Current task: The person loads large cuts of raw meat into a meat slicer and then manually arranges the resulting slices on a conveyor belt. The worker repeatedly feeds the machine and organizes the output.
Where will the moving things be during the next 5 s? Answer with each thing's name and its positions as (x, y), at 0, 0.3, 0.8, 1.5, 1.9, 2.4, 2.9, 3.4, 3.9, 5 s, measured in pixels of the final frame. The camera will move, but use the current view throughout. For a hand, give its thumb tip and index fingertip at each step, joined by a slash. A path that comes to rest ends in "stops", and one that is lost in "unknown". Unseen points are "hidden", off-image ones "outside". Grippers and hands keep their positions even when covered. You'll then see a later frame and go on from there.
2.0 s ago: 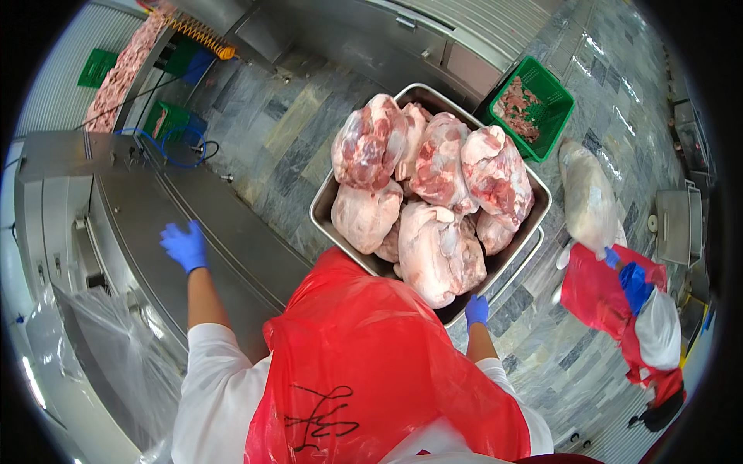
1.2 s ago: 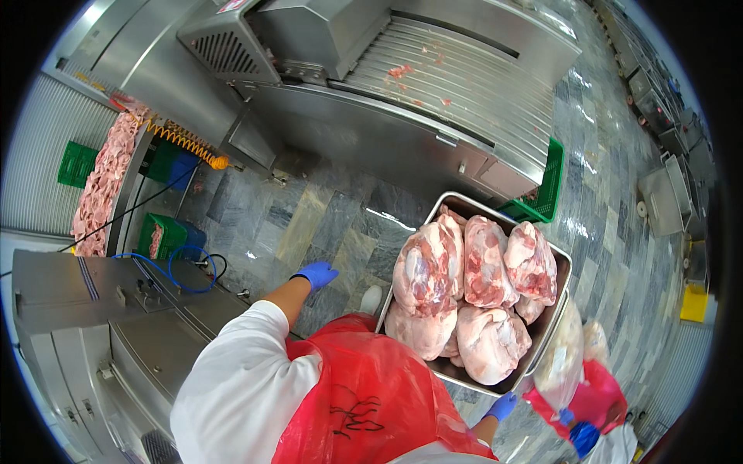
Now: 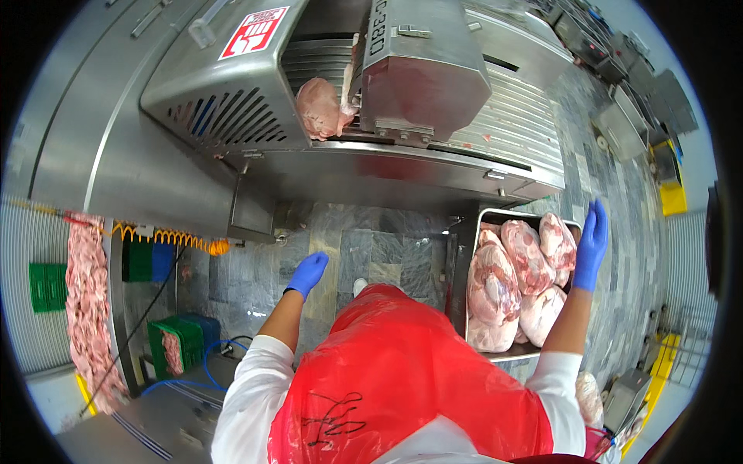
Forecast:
round pink chunk of pork: (318, 107) (318, 107) (356, 94) (226, 103) hidden hidden hidden hidden hidden hidden
long flat pork end piece: (347, 93) (347, 93) (347, 93) (347, 93) (347, 93) (347, 93) (347, 93) (423, 110) (425, 104) (249, 123)
left hand: (326, 256)/(325, 255) (356, 146)/(353, 134) (364, 117)/(334, 96) (271, 95)/(247, 89) (344, 96)/(329, 87) (352, 91)/(342, 80) (427, 95)/(413, 85) (419, 99)/(404, 83) (421, 99)/(408, 74) (268, 103)/(249, 97)
right hand: (592, 214)/(595, 203) (586, 142)/(589, 129) (597, 123)/(596, 115) (592, 97)/(590, 88) (540, 20)/(535, 10) outside (577, 87)/(573, 89) (554, 150)/(550, 154) (553, 150)/(548, 157) (559, 174)/(556, 178)

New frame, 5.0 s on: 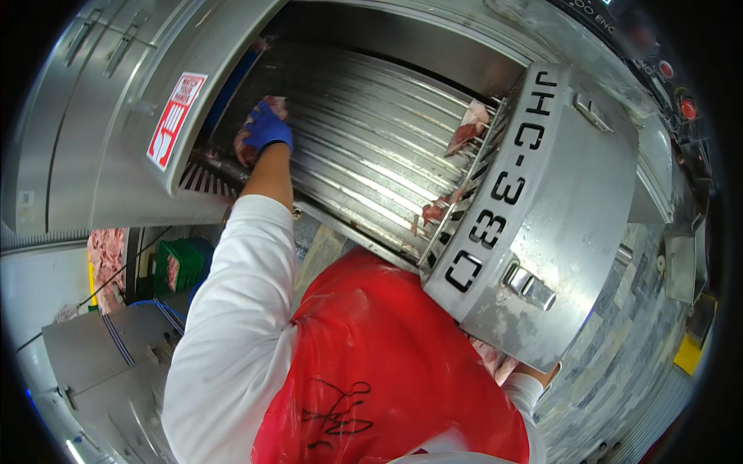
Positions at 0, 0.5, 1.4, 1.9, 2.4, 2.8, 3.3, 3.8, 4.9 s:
long flat pork end piece: (255, 132) (238, 120) (238, 120) (238, 120) (238, 120) (238, 120) (238, 120) hidden hidden
small red and white pork scrap: (468, 128) (468, 128) (426, 95) (310, 55) (275, 58) (271, 62) hidden hidden hidden
left hand: (280, 114)/(263, 101) (302, 75)/(289, 64) (433, 111)/(431, 94) (314, 58)/(313, 50) (312, 58)/(296, 52) (394, 153)/(380, 124) (281, 293)/(279, 282) (233, 304)/(237, 298) (178, 275)/(184, 274)
right hand: (572, 317)/(566, 317) (582, 305)/(572, 309) (586, 290)/(576, 296) (558, 320)/(554, 323) (563, 324)/(559, 325) (585, 284)/(581, 283) (496, 310)/(496, 310) (346, 234)/(353, 231) (150, 221)/(157, 217)

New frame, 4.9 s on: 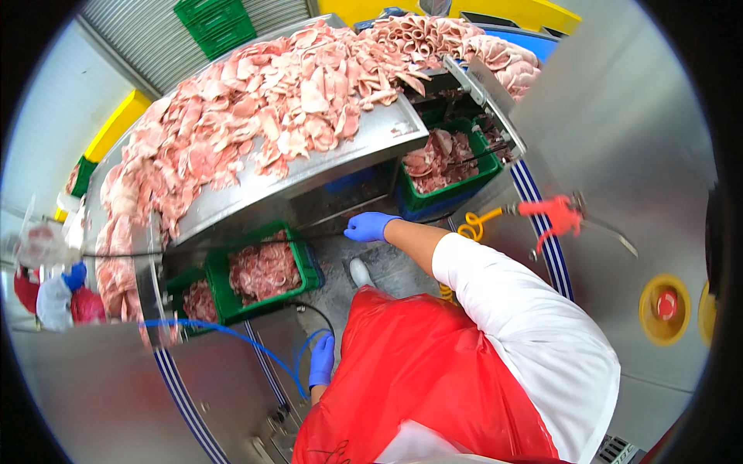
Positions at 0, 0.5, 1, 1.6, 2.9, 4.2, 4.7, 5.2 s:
bunch of long fatty pork slices: (497, 55) (497, 55) (497, 55) (500, 60) (489, 46) (202, 87) (130, 143) hidden
left hand: (332, 339)/(331, 334) (329, 192)/(335, 185) (402, 53)/(407, 54) (495, 42)/(475, 48) (477, 24)/(483, 30) (162, 92)/(173, 91) (153, 147)/(151, 154) (254, 111)/(250, 104)
right hand: (346, 234)/(353, 234) (484, 60)/(488, 62) (538, 85)/(530, 96) (524, 71)/(520, 92) (509, 59)/(506, 64) (216, 58)/(205, 73) (184, 131)/(181, 120) (370, 70)/(378, 67)

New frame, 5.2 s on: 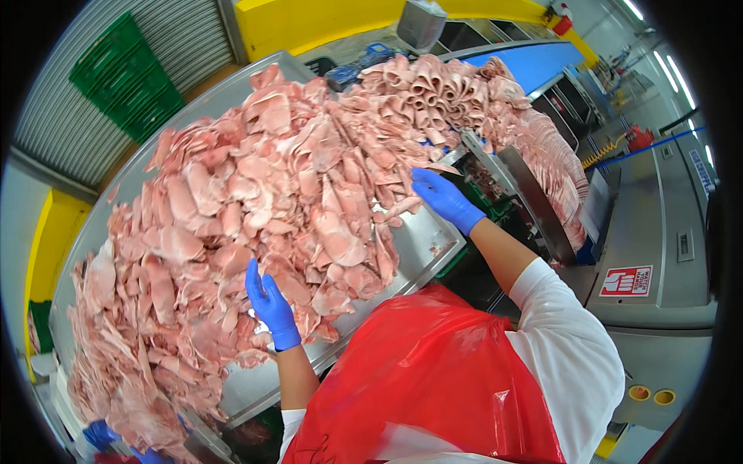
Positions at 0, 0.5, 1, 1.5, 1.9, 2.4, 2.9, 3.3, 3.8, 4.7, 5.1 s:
bunch of rolled pork slices: (435, 87) (435, 87) (436, 89) (436, 91) (437, 86) (428, 78) (337, 153) (171, 293) (87, 390) hidden hidden
left hand: (266, 276)/(252, 263) (352, 151)/(348, 139) (400, 66)/(385, 70) (426, 68)/(413, 81) (428, 74)/(422, 79) (420, 84)/(402, 77) (337, 194)/(297, 171) (175, 355)/(166, 333) (107, 377)/(105, 374) (335, 232)/(328, 214) (367, 184)/(361, 165)
right hand: (411, 188)/(410, 174) (496, 89)/(489, 101) (478, 76)/(472, 95) (470, 86)/(459, 97) (471, 87)/(461, 93) (462, 77)/(453, 79) (384, 123)/(367, 130) (172, 239)/(169, 251) (118, 366)/(112, 342) (432, 148)/(432, 140) (382, 82)/(383, 80)

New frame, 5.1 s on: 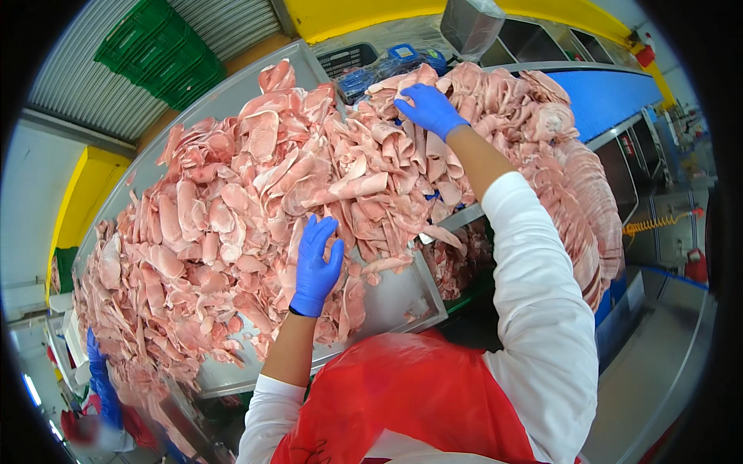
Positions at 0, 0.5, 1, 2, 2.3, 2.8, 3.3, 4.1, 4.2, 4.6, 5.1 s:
bunch of folded pork slices: (482, 110) (482, 110) (482, 110) (449, 129) (438, 129) (431, 127) (426, 132) (418, 136) (412, 134) (409, 134) (372, 139)
left hand: (339, 244)/(335, 223) (379, 177)/(379, 156) (379, 166)/(372, 149) (411, 155)/(376, 121) (410, 149)/(372, 118) (390, 118)/(380, 135) (387, 132)/(367, 137) (382, 143)/(353, 140) (382, 142)/(358, 139) (383, 141)/(366, 134) (347, 149)/(338, 135)
right hand: (398, 102)/(404, 97) (377, 121)/(384, 114) (459, 61)/(464, 61) (483, 74)/(489, 77) (457, 76)/(460, 73) (475, 79)/(467, 83) (475, 107)/(474, 91) (464, 100)/(460, 85) (462, 85)/(455, 84) (445, 86)/(430, 95) (419, 89)/(399, 84)

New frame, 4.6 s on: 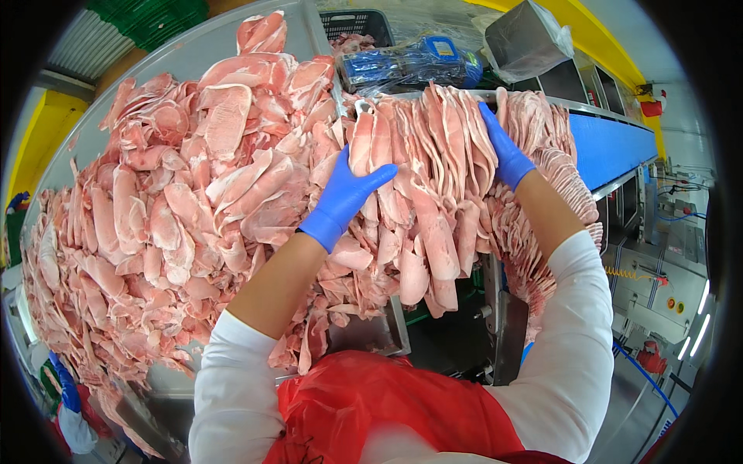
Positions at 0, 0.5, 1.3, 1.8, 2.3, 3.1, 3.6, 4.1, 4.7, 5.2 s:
bunch of folded pork slices: (424, 162) (387, 177) (98, 363) (40, 363) hidden hidden hidden hidden hidden hidden
shingled stack of striped pork slices: (522, 238) (522, 238) (522, 238) (522, 238) (522, 238) (522, 238) (522, 238) (541, 248) (536, 239) (545, 220)
left hand: (391, 168)/(364, 140) (345, 178)/(332, 144) (106, 377)/(95, 347) (42, 350)/(40, 353) (83, 329)/(80, 317) (355, 214)/(354, 172) (444, 151)/(413, 149) (445, 154)/(440, 161) (465, 177)/(466, 171) (466, 154)/(467, 135)
right hand: (478, 107)/(453, 108) (460, 115)/(432, 94) (103, 279)/(97, 276) unknown

